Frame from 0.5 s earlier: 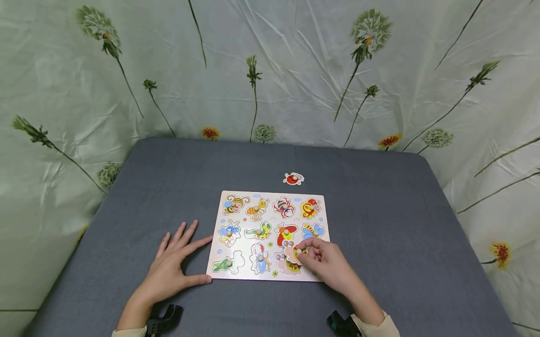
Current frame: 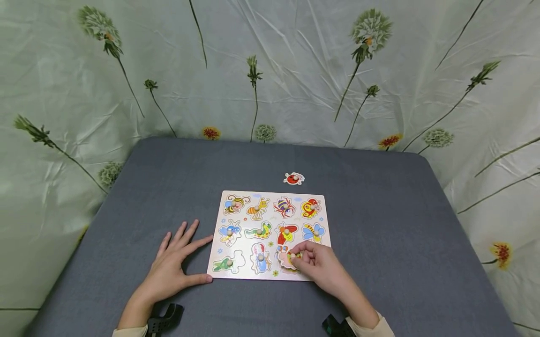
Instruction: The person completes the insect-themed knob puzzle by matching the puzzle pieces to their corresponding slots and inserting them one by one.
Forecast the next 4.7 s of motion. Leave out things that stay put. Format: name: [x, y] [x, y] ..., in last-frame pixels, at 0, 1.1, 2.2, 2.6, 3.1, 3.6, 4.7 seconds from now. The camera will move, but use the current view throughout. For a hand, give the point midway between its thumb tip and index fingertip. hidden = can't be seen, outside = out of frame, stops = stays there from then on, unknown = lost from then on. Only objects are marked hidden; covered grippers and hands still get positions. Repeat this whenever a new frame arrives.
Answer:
right hand: [288, 261] [287, 268] [288, 267] [290, 251] [300, 198] [298, 179] [303, 178]

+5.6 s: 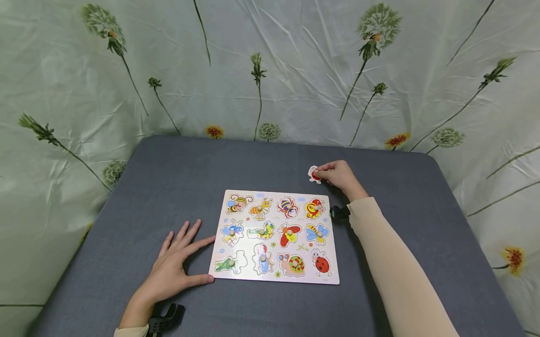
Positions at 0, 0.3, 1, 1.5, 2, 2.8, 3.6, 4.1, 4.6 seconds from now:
red ladybug puzzle piece: [316, 174] [316, 175] [319, 176] [320, 179] [323, 183] [333, 197] [340, 216] [335, 236] [325, 257]
right hand: [314, 173] [314, 173] [318, 176] [319, 178] [322, 182] [333, 196] [339, 216] [332, 237] [321, 257]

